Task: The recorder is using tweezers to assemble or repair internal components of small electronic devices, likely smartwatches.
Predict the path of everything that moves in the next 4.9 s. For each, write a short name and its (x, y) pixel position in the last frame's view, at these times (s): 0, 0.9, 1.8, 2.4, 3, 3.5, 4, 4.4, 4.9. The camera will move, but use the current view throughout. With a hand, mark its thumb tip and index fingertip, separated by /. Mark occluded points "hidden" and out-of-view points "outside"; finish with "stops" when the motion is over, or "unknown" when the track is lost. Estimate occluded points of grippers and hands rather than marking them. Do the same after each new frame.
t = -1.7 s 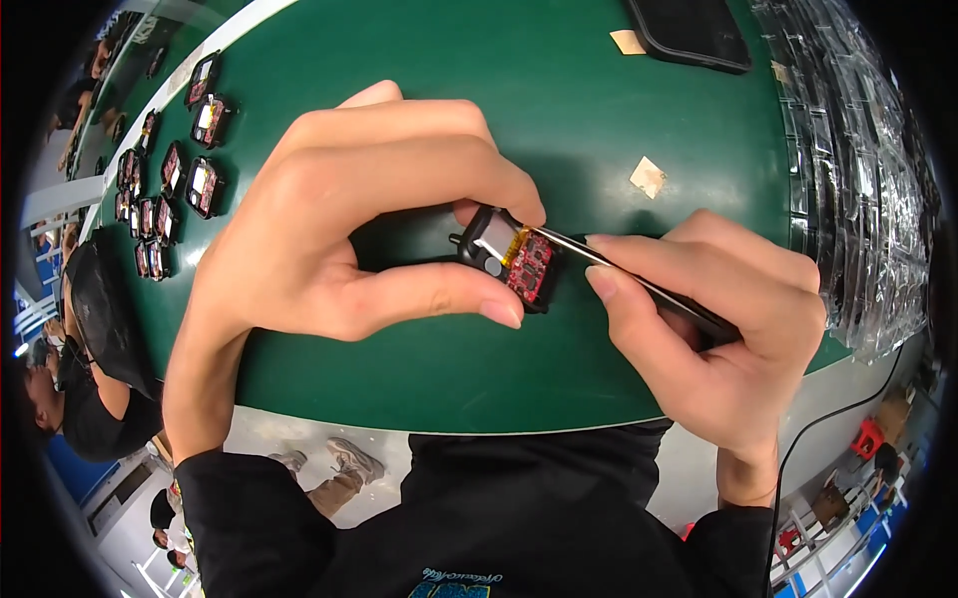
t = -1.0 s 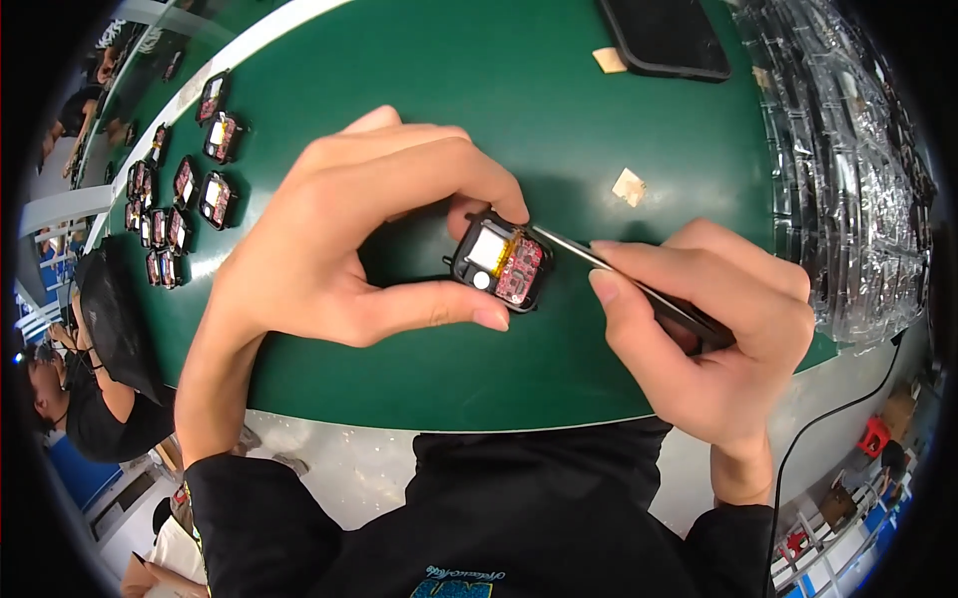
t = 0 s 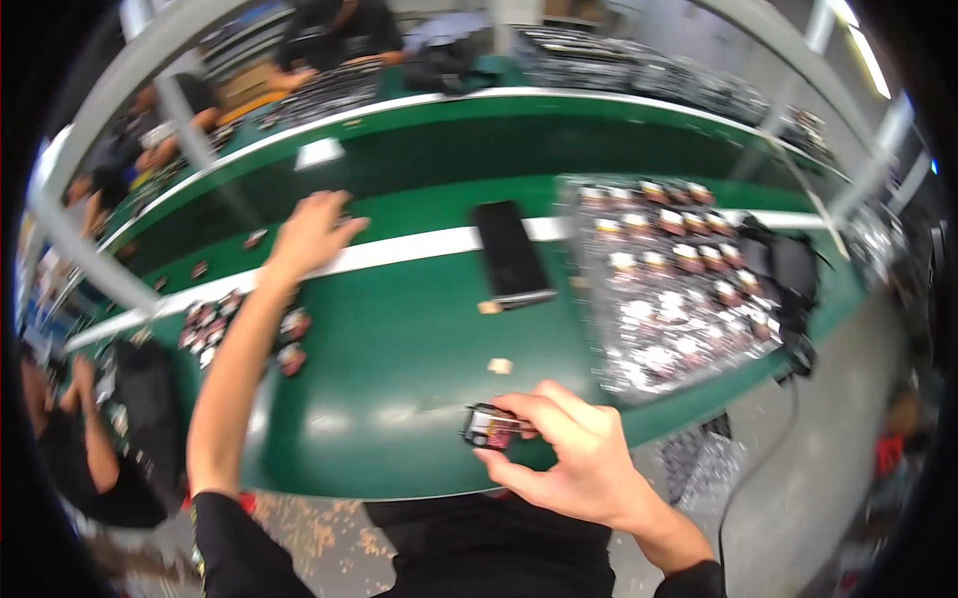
metal tweezers: (519, 423) (587, 408) (515, 402) (507, 402) (507, 409) (512, 410) (505, 410) (504, 397) (488, 411)
open black smartwatch case: (489, 428) (764, 325) stops
open black smartwatch case: (361, 269) (447, 364) (452, 384) (452, 392) (449, 397) (451, 399) (452, 399) (445, 387) (460, 409)
left hand: (359, 225)/(344, 199) (443, 394)/(443, 346) (451, 433)/(459, 375) (441, 436)/(449, 378) (441, 444)/(450, 385) (444, 439)/(446, 392) (445, 440)/(447, 388) (429, 425)/(458, 369) (424, 379)/(451, 359)
right hand: (491, 453)/(501, 406) (571, 414)/(559, 378) (508, 406)/(499, 387) (510, 408)/(497, 387) (507, 414)/(496, 395) (506, 412)/(494, 394) (507, 412)/(495, 396) (486, 406)/(488, 385) (457, 431)/(474, 392)

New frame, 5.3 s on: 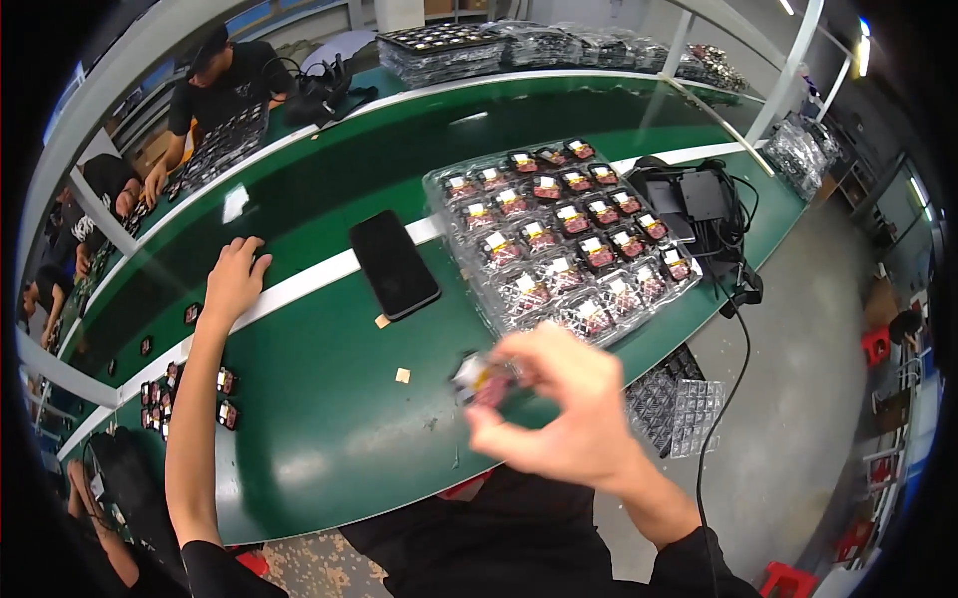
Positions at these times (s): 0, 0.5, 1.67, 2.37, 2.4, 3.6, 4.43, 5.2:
metal tweezers: hidden hidden (415, 402) (401, 404) (401, 404) (413, 411) (400, 405) (391, 433)
open black smartwatch case: (484, 381) (650, 277) hidden hidden hidden hidden hidden (650, 283)
open black smartwatch case: hidden hidden (342, 400) (345, 398) (345, 398) (341, 408) (335, 410) (368, 434)
open black smartwatch case: hidden hidden hidden hidden hidden hidden (248, 284) (271, 265)
left hand: (263, 264)/(257, 245) (362, 354)/(366, 340) (364, 447)/(356, 393) (367, 446)/(353, 390) (367, 446)/(352, 391) (358, 454)/(353, 404) (365, 443)/(363, 399) (297, 282)/(290, 250)
right hand: (479, 406)/(496, 350) (644, 293)/(670, 282) (408, 404)/(402, 398) (407, 406)/(390, 389) (407, 406)/(389, 390) (406, 412)/(395, 402) (398, 413)/(391, 395) (389, 452)/(386, 414)

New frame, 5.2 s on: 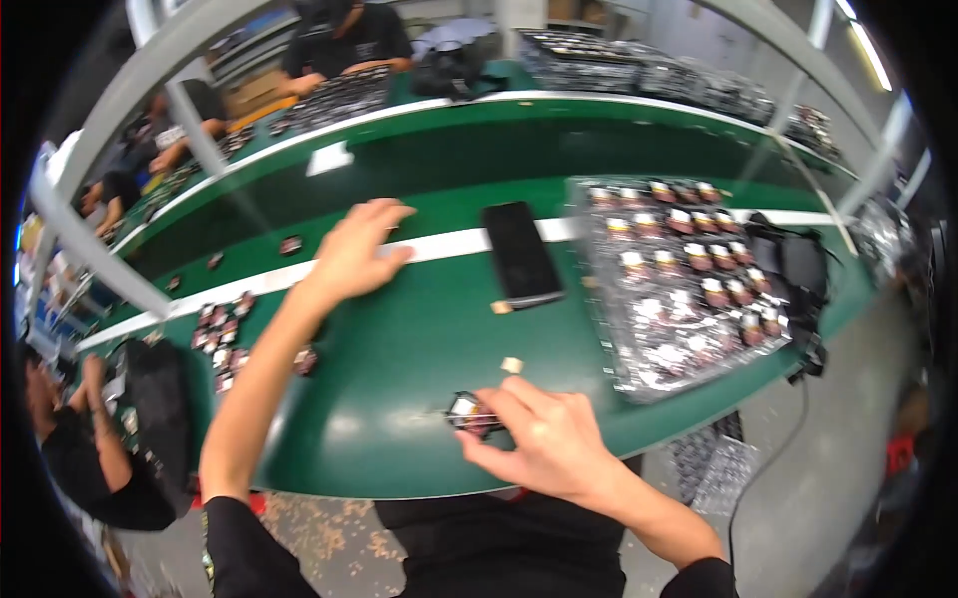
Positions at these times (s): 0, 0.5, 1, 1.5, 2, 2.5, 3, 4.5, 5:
metal tweezers: (482, 417) (704, 259) (633, 313) (557, 364) (546, 396) (528, 400) (520, 393) (526, 402) (526, 405)
open black smartwatch case: (473, 414) (682, 256) (665, 260) stops
open black smartwatch case: (387, 224) (399, 218) (441, 369) (431, 360) (451, 384) (469, 382) (469, 378) (462, 388) (465, 389)
left hand: (408, 248)/(406, 214) (403, 226)/(403, 203) (474, 396)/(489, 353) (461, 388)/(458, 347) (469, 427)/(476, 377) (465, 433)/(478, 373) (470, 429)/(471, 372) (458, 437)/(463, 382) (460, 439)/(462, 384)
right hand: (473, 436)/(483, 398) (674, 267)/(699, 255) (562, 418)/(552, 405) (562, 371)/(559, 366) (536, 400)/(535, 391) (519, 402)/(516, 391) (527, 398)/(516, 379) (523, 406)/(510, 390) (521, 408)/(508, 392)

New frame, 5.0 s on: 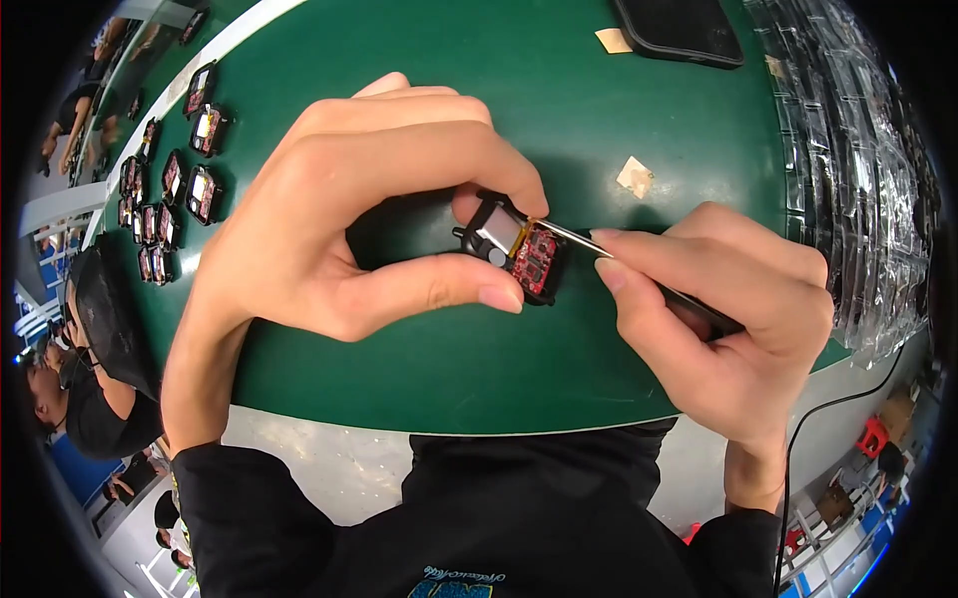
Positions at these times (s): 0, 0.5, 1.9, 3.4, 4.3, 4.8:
metal tweezers: (641, 277) (634, 278) (928, 320) (630, 259) (594, 244) (623, 264)
open black smartwatch case: hidden hidden outside (528, 239) (518, 234) (511, 248)
left hand: (491, 338)/(503, 204) (489, 324)/(502, 205) outside (478, 314)/(512, 191) (484, 311)/(508, 172) (459, 330)/(493, 191)
right hand: (624, 274)/(610, 241) (630, 269)/(613, 242) (897, 307)/(931, 288) (622, 265)/(616, 241) (608, 250)/(594, 211) (611, 271)/(600, 233)

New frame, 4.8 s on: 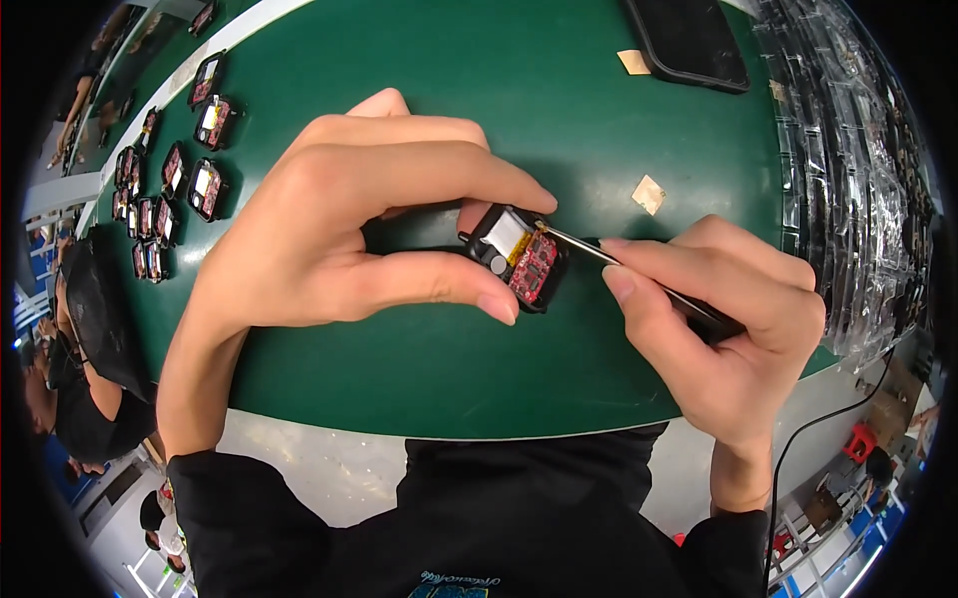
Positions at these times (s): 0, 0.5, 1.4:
metal tweezers: (636, 277) (638, 279) (573, 244)
left hand: (475, 337)/(512, 202) (492, 336)/(512, 218) (449, 283)/(546, 180)
right hand: (624, 283)/(616, 247) (622, 283)/(610, 251) (531, 300)/(568, 222)

